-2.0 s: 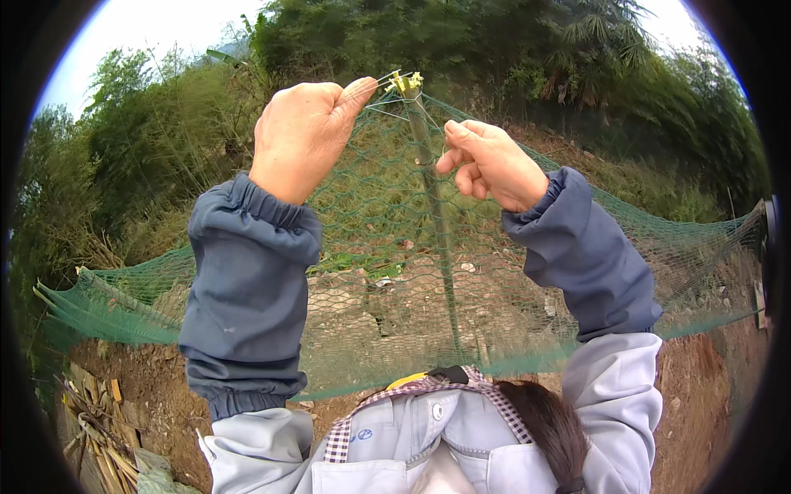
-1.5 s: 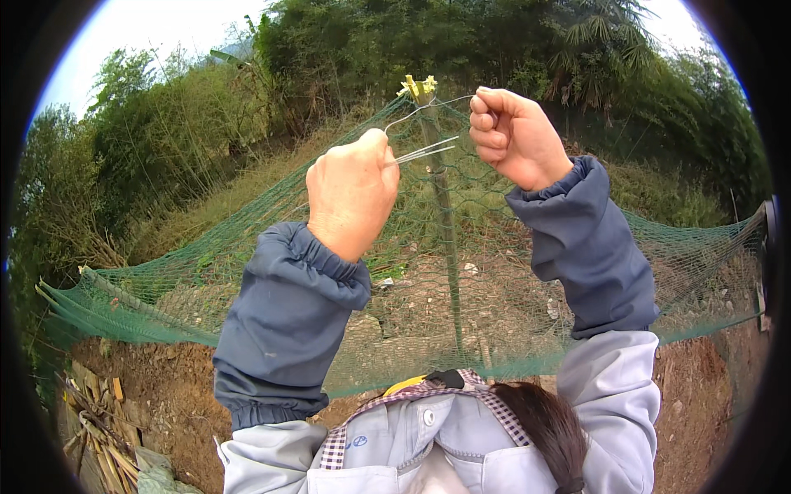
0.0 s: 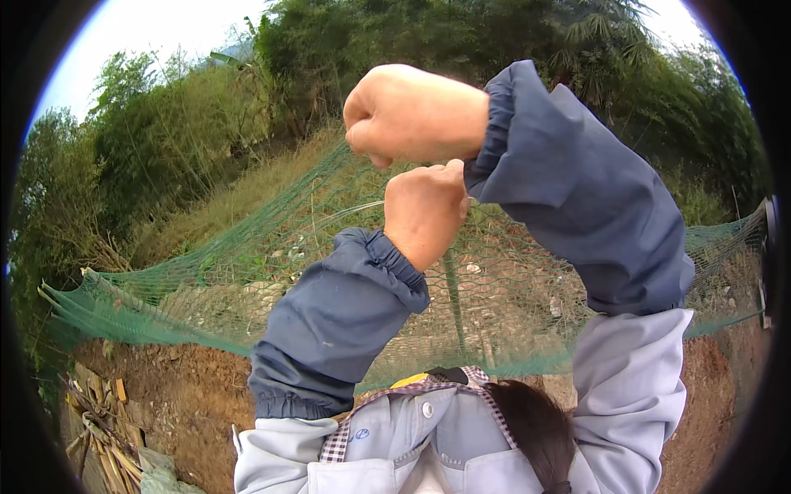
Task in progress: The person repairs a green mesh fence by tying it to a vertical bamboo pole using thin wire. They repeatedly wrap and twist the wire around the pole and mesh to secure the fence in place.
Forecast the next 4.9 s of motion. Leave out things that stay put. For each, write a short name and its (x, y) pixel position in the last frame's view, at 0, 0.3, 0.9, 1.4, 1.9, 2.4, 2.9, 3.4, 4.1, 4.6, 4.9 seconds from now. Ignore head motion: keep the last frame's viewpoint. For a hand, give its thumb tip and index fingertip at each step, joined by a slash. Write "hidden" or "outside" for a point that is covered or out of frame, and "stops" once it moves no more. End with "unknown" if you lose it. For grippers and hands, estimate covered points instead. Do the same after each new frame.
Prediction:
thin silver wire: hidden (409, 104) (417, 105) (414, 107) (412, 108) (366, 134) (411, 111) (387, 148) (413, 111) (403, 150) (412, 109)
bundle of thin straight wires: (377, 204) (431, 247) (365, 142) (432, 208) (360, 96) (355, 97) (348, 99) (436, 204) (385, 131) (421, 187) (413, 205)
left hand: (460, 183)/(453, 182) (460, 217)/(454, 209) (369, 146)/(365, 130) (435, 191)/(435, 169) (367, 111)/(360, 102) (420, 160)/(424, 151) (377, 96)/(367, 109) (429, 189)/(423, 188) (395, 130)/(388, 127) (419, 169)/(418, 162) (415, 190)/(414, 165)
right hand: (372, 137)/(382, 135) (464, 75)/(460, 96) (479, 118)/(468, 125) (372, 134)/(374, 137) (439, 161)/(424, 168) (377, 109)/(370, 132) (421, 139)/(412, 141) (399, 120)/(401, 133) (434, 149)/(420, 155) (402, 112)/(398, 126) (450, 107)/(431, 126)

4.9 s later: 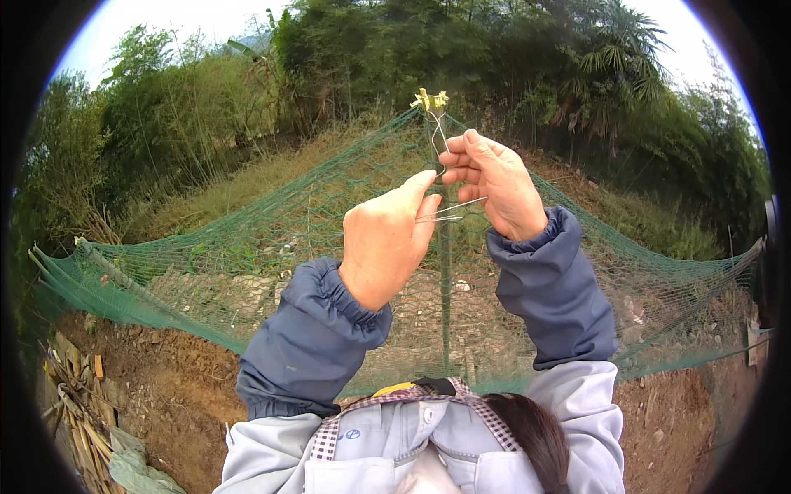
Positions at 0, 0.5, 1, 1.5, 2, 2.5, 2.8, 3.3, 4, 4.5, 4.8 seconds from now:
thin silver wire: (438, 123) (421, 133) (456, 114) (451, 116) (448, 115) (453, 120) (444, 106) (431, 108) (422, 108) (414, 110) (423, 123)
bundle of thin straight wires: (426, 216) (408, 390) (396, 390) hidden hidden hidden hidden hidden hidden hidden hidden
left hand: (431, 201)/(432, 178) (432, 354)/(440, 334) (422, 362)/(429, 345) (429, 334)/(434, 319) (446, 330)/(450, 314) (449, 324)/(455, 310) (433, 323)/(436, 309) (392, 324)/(393, 310) (385, 325)/(388, 313) (373, 324)/(376, 311) (372, 321)/(375, 310)
right hand: (472, 126)/(450, 141) (432, 123)/(447, 134) (478, 113)/(495, 106) (474, 107)/(469, 126) (466, 112)/(464, 128) (481, 143)/(487, 137) (474, 105)/(477, 103) (438, 110)/(436, 110) (427, 100)/(410, 98) (428, 115)/(420, 113) (438, 115)/(427, 121)

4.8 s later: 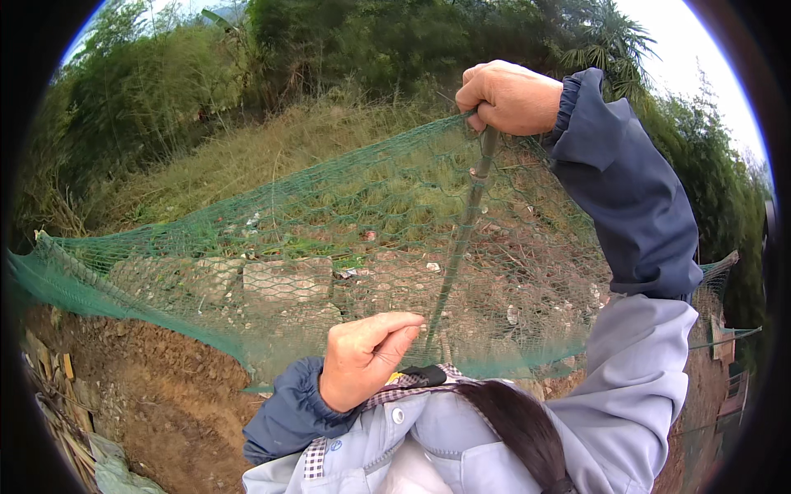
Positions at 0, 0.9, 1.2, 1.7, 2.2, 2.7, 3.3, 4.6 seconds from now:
bundle of thin straight wires: hidden (444, 389) (447, 372) (471, 319) (480, 334) (407, 323) (413, 286) (420, 288)
thin silver wire: hidden hidden hidden (502, 344) (553, 278) (600, 317) (452, 280) (449, 294)
left hand: (411, 330)/(415, 318) (438, 371)/(455, 356) (459, 373)/(456, 364) (476, 339)/(477, 330) (480, 344)/(484, 339) (411, 320)/(416, 323) (418, 287)/(419, 279) (427, 284)/(427, 292)
right hand: (485, 107)/(469, 110) (447, 389)/(441, 384) (458, 379)/(451, 379) (506, 327)/(499, 321) (553, 285)/(543, 281) (609, 319)/(600, 319) (462, 283)/(460, 282) (467, 299)/(464, 298)

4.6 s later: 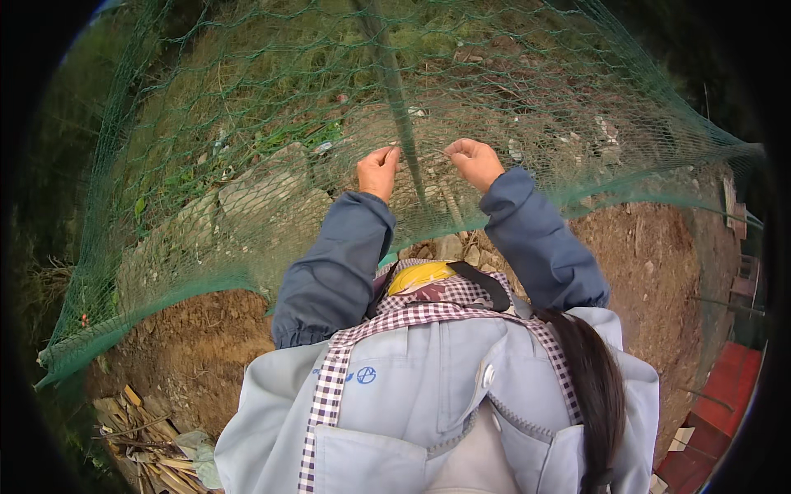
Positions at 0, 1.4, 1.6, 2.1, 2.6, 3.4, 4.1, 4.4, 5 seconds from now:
bundle of thin straight wires: (388, 156) (396, 152) (397, 153) (387, 154) (388, 154) (387, 155) (393, 171) (396, 182) (415, 202)
thin silver wire: (426, 154) (423, 150) (415, 145) (406, 137) (408, 144) (414, 154) (411, 165) (415, 174) (414, 178)
left hand: (395, 149)/(398, 157) (408, 148)/(398, 145) (407, 146)/(396, 143) (394, 147)/(393, 148) (396, 146)/(392, 150) (400, 153)/(397, 152) (401, 172)/(400, 174) (403, 186)/(398, 183) (413, 212)/(409, 207)
right hand: (452, 156)/(448, 154) (444, 157)/(438, 151) (427, 144)/(424, 137) (421, 140)/(414, 134) (420, 140)/(415, 135) (429, 166)/(425, 149) (417, 155)/(416, 156) (421, 176)/(419, 171) (416, 170)/(416, 173)

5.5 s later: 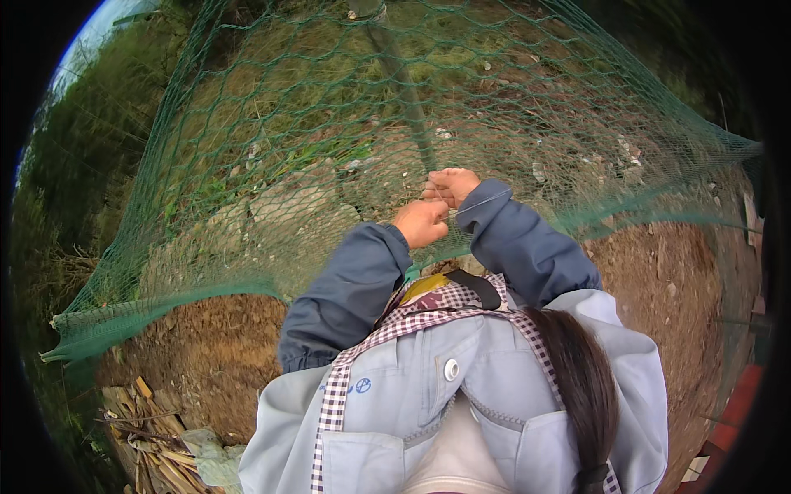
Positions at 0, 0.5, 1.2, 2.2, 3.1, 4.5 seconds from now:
bundle of thin straight wires: (445, 217) (400, 193) (411, 177) (433, 185) (424, 194) (422, 192)
thin silver wire: (433, 189) (421, 180) (428, 172) hidden (431, 181) (432, 176)
left hand: (441, 225)/(438, 220) (415, 192)/(415, 191) (417, 173)/(417, 169) (437, 181)/(434, 172) (433, 186)/(434, 196) (428, 190)/(424, 183)

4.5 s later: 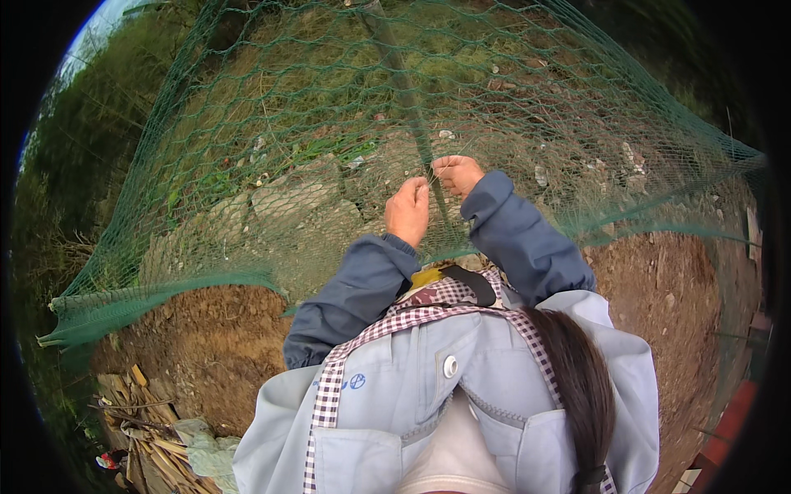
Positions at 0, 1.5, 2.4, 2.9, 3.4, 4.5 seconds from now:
bundle of thin straight wires: (419, 189) (416, 194) (427, 194) (415, 185) (448, 171) (450, 215)
left hand: (425, 188)/(421, 181) (422, 186)/(421, 189) (435, 194)/(429, 197) (422, 184)/(418, 177) (444, 180)/(444, 176) (430, 241)/(432, 235)
right hand: (433, 170)/(432, 167) (433, 177)/(429, 174) (427, 176)/(421, 175) (431, 179)/(428, 178) (439, 174)/(441, 165) (475, 191)/(474, 190)

